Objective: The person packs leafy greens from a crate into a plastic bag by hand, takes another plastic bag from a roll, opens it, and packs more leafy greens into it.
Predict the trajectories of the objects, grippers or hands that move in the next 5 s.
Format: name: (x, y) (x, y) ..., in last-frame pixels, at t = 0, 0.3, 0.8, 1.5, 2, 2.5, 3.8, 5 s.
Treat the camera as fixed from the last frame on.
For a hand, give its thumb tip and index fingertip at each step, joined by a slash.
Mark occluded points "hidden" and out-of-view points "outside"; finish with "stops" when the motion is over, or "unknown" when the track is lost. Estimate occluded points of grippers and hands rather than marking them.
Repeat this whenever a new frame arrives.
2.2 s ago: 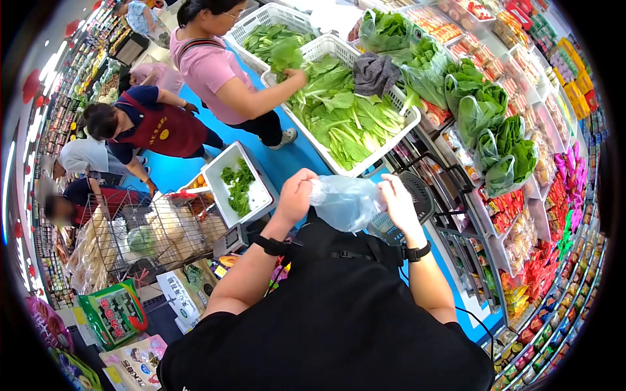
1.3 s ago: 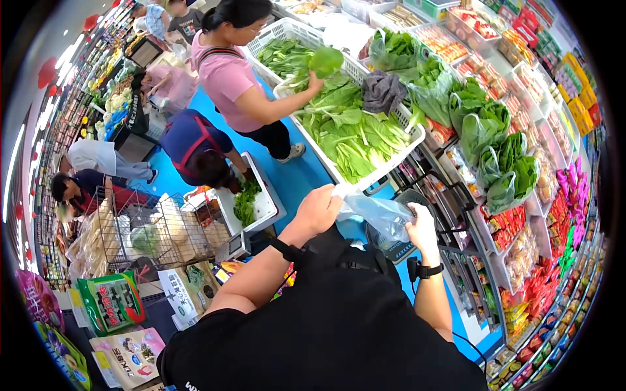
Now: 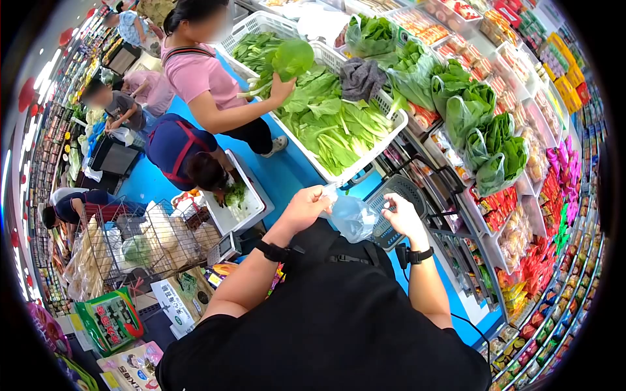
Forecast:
clear plastic bag: (352, 217) (347, 216) (354, 211) (348, 220) (317, 208) (275, 194) (304, 194) (296, 192)
single leafy green stalk: (398, 102) (398, 102) (398, 102) (398, 102) (398, 102) (398, 102) (370, 112) (370, 117)
left hand: (332, 195)/(332, 201) (330, 196)/(329, 199) (338, 202)/(327, 208) (325, 209)/(326, 209) (290, 202)/(294, 202) (264, 198)/(270, 195) (297, 200)/(296, 200) (262, 195)/(261, 182)
right hand: (384, 210)/(386, 195) (383, 212)/(385, 197) (383, 214)/(385, 201) (361, 215)/(365, 202) (343, 192)/(347, 187) (371, 143)/(375, 137) (346, 140)/(356, 124) (325, 199)/(329, 185)

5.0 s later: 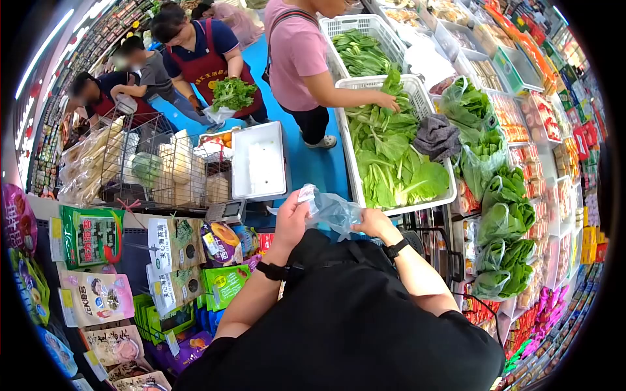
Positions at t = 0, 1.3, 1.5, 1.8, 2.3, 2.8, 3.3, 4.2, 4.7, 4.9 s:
clear plastic bag: (335, 212) (335, 215) (332, 212) (326, 189) (370, 174) (375, 183) (378, 189) (363, 196) (319, 210) (318, 205)
left hand: (307, 202)/(312, 189) (313, 204)/(316, 201) (302, 196)/(307, 194) (281, 169)/(286, 168) (287, 163)/(294, 156) (295, 180)/(306, 171) (299, 184)/(313, 175) (283, 181)/(301, 180) (269, 180)/(280, 172) (269, 173)/(282, 165)
right hand: (352, 229)/(362, 219) (351, 214)/(358, 211) (353, 208)/(358, 203) (370, 183)/(371, 181) (391, 165)/(389, 156) (397, 168)/(394, 156) (390, 171)/(383, 163) (388, 173)/(386, 169) (380, 166)/(378, 163) (377, 163)/(375, 161)

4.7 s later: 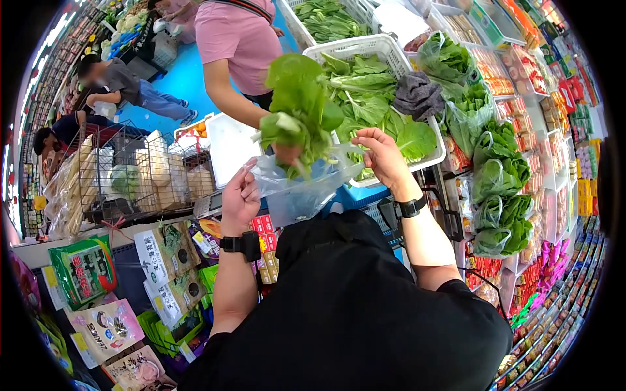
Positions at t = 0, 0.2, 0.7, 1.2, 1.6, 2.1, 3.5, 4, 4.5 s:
clear plastic bag: (301, 192) (299, 187) (290, 182) (300, 165) (306, 173) (305, 160) (310, 185) (327, 180) (319, 179)
bunch of leafy greens: hidden hidden hidden (305, 158) (307, 167) (305, 161) (310, 185) (329, 181) (321, 178)
left hand: (244, 168)/(254, 158) (242, 161)/(254, 150) (247, 162)/(255, 154) (255, 161)/(261, 158) (258, 160)/(265, 156) (261, 152)/(269, 150) (290, 166)/(294, 167) (307, 171)/(314, 171) (268, 159)/(279, 156)
right hand: (361, 135)/(358, 132) (357, 132)/(354, 130) (344, 133)/(345, 127) (327, 141)/(328, 129) (328, 138)/(329, 129) (334, 137)/(336, 125) (336, 200)/(332, 180) (321, 209)/(311, 190) (351, 179)/(350, 176)

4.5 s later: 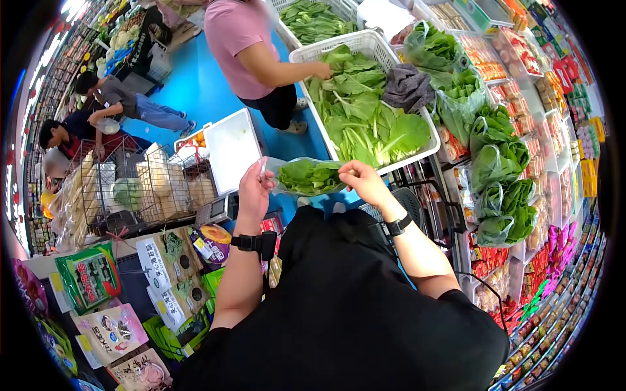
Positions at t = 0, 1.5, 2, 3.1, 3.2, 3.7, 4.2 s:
clear plastic bag: (307, 178) (278, 157) (277, 164) (266, 165) stops
bunch of leafy greens: (309, 177) (277, 156) (276, 161) (265, 163) stops
left hand: (256, 161)/(266, 158) (245, 147)/(242, 138) (245, 147)/(243, 139) (236, 153)/(236, 146) (236, 153)/(237, 147) (220, 146)/(227, 143) (214, 144)/(224, 140)
right hand: (339, 175)/(339, 173) (311, 148)/(315, 139) (305, 149)/(313, 138) (292, 152)/(298, 143) stops

